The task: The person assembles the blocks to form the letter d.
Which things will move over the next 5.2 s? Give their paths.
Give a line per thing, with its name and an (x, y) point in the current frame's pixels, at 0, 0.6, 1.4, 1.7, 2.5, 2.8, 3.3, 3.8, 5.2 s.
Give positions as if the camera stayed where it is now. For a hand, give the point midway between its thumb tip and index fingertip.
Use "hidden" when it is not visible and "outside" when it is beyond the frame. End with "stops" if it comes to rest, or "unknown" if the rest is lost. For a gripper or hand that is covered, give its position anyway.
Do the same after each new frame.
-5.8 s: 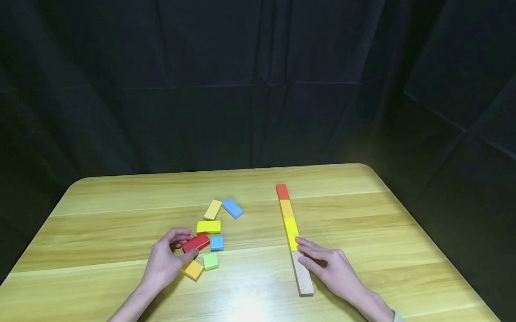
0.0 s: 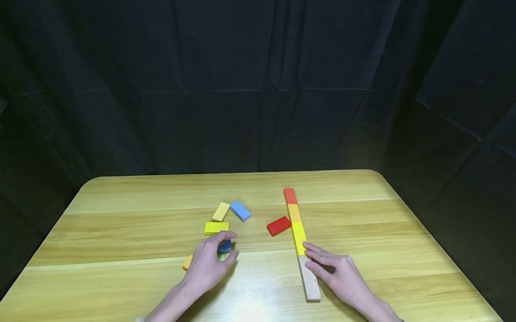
bright yellow rectangular block: (217, 228) (217, 228) (217, 230) (217, 230) (217, 228) (217, 226) (221, 226) (225, 228) (252, 236)
left hand: (248, 240) (225, 224) (223, 226) (224, 226) (223, 225) (224, 225) (227, 225) (231, 228) (257, 235)

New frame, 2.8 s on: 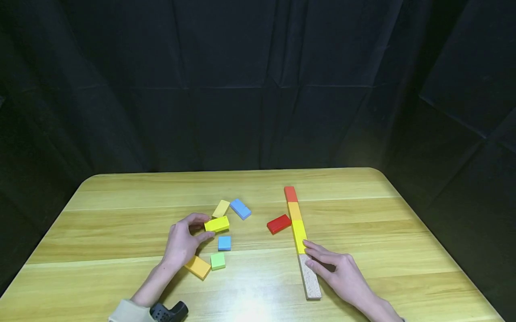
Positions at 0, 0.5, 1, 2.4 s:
bright yellow rectangular block: (217, 224) (221, 224) (225, 226) (252, 235)
left hand: (224, 223) (227, 223) (231, 226) (257, 233)

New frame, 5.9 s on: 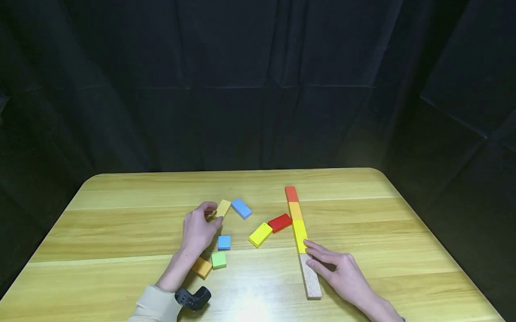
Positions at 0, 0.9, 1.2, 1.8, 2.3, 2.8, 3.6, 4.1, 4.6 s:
pale yellow rectangular block: (223, 209) (222, 209) (222, 209) (221, 210) (219, 212) (221, 219) (236, 235) (243, 248) (251, 261)
left hand: (231, 209) (230, 211) (229, 211) (229, 211) (226, 213) (228, 220) (241, 237) (249, 250) (257, 261)

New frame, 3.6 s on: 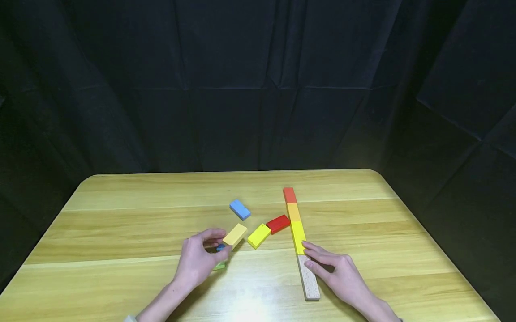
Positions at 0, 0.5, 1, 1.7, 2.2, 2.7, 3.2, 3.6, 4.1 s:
pale yellow rectangular block: (235, 236) (242, 249) (250, 262) (250, 264) (254, 267) (255, 267) (253, 263) stops
left hand: (240, 238) (247, 251) (255, 262) (256, 265) (261, 264) (264, 262) (261, 261) stops

